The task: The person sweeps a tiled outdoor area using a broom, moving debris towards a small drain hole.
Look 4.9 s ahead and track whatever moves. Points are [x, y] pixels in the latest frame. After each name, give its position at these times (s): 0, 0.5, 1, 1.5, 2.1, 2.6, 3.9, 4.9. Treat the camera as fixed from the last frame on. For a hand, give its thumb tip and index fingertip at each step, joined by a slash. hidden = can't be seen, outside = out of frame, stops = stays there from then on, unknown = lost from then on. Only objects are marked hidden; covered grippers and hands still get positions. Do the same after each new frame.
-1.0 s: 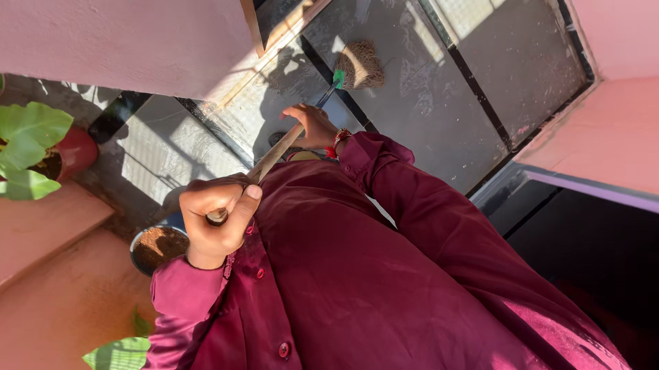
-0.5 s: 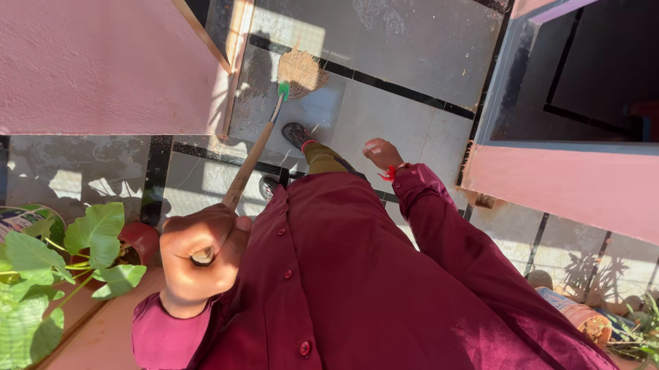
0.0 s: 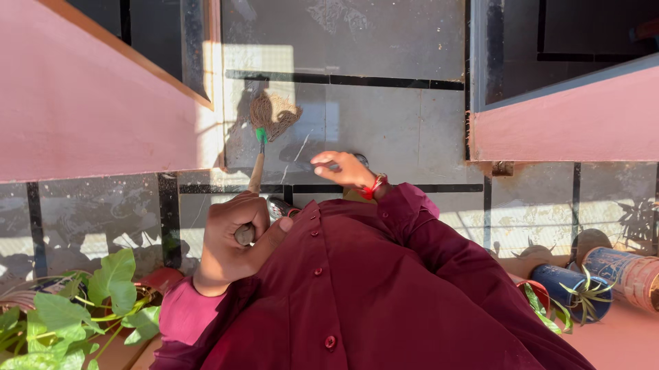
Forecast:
string mop with wooden handle and green collar: [258, 166] [369, 130] [419, 74] [409, 6] outside outside outside outside
left hand: [285, 221]/[249, 240] [440, 155]/[410, 166] [486, 89]/[466, 93] [411, 26]/[400, 30] outside outside outside outside
right hand: [318, 172]/[314, 163] [404, 173]/[381, 136] [455, 111]/[439, 80] outside outside outside outside outside

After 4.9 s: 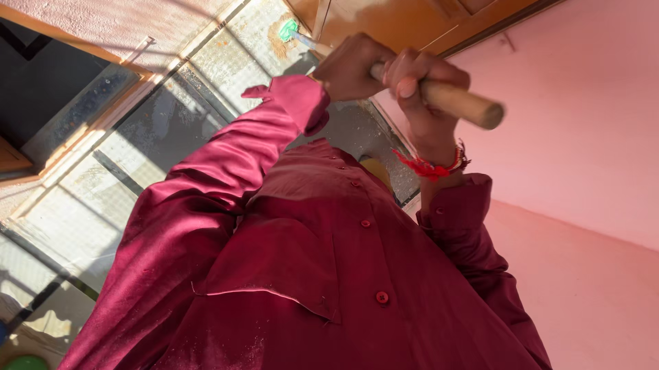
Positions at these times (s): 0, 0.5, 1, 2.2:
string mop with wooden handle and green collar: [329, 53] [320, 122] [341, 152] [244, 109]
left hand: [393, 82]/[389, 74] [354, 183]/[355, 174] [392, 215]/[379, 201] [219, 236]/[208, 183]
right hand: [394, 84]/[403, 91] [348, 154]/[359, 179] [359, 210]/[375, 196] [207, 101]/[215, 107]

